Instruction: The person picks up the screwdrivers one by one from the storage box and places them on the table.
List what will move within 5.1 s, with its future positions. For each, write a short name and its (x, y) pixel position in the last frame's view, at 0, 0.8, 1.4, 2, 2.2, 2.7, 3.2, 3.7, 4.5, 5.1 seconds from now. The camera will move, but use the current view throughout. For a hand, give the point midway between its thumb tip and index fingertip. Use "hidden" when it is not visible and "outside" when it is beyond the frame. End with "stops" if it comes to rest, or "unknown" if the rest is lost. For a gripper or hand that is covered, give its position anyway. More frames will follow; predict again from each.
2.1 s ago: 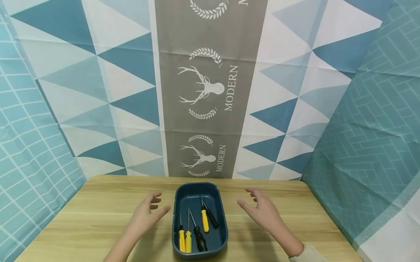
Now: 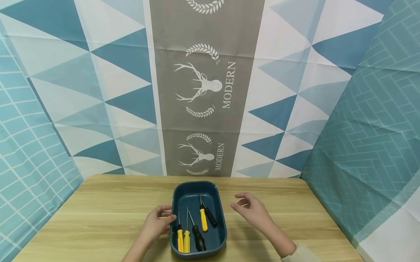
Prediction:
right hand: (229, 202) (220, 204) (216, 205) (209, 209) (207, 211) (202, 215) (200, 217) (195, 222) (192, 228) (191, 232)

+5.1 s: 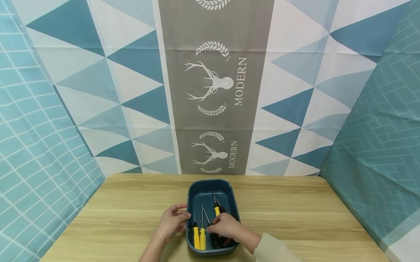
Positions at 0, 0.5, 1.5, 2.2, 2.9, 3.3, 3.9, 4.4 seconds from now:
right hand: (205, 230) (205, 236) (207, 240) (206, 233) (205, 233) (203, 231) (204, 226) (205, 224)

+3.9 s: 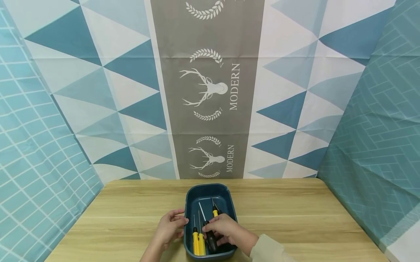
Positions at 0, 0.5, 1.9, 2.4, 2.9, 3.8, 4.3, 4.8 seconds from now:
large black-handled screwdriver: (209, 230) (210, 228) (215, 222) (219, 220) (222, 219) (229, 215) (235, 213) (239, 213)
right hand: (201, 231) (203, 228) (208, 223) (211, 220) (215, 219) (222, 215) (227, 213) (232, 213)

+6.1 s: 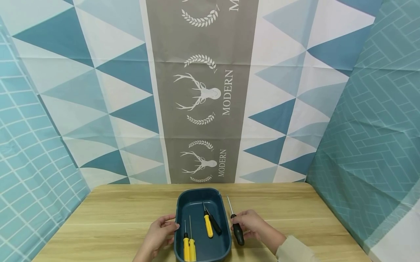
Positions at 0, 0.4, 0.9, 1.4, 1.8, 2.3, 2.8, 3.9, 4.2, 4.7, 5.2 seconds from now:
large black-handled screwdriver: (236, 222) (236, 225) (238, 228) (240, 229) (240, 228) (239, 228) (238, 229) stops
right hand: (229, 224) (229, 227) (231, 231) (234, 231) (234, 232) (235, 231) (234, 232) (235, 231) (236, 229) (238, 220) (237, 217)

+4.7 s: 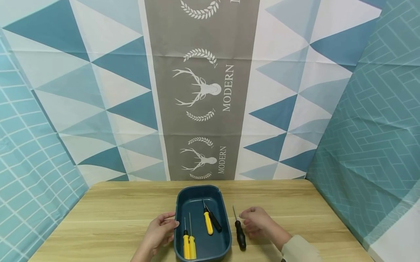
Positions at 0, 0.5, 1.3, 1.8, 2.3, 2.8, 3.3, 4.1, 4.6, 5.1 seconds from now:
right hand: (238, 218) (237, 215) (229, 214) (226, 214) (224, 215) (221, 215) (217, 215) (210, 216) (205, 220) (201, 223)

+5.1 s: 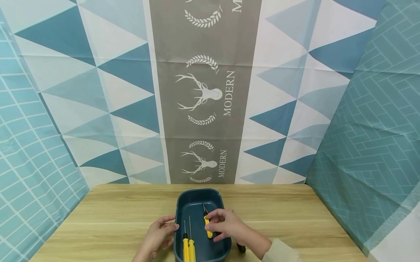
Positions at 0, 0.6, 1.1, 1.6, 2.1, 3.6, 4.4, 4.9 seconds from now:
right hand: (201, 225) (199, 228) (196, 231) (195, 234) (193, 237) (188, 244) (187, 246) (187, 247)

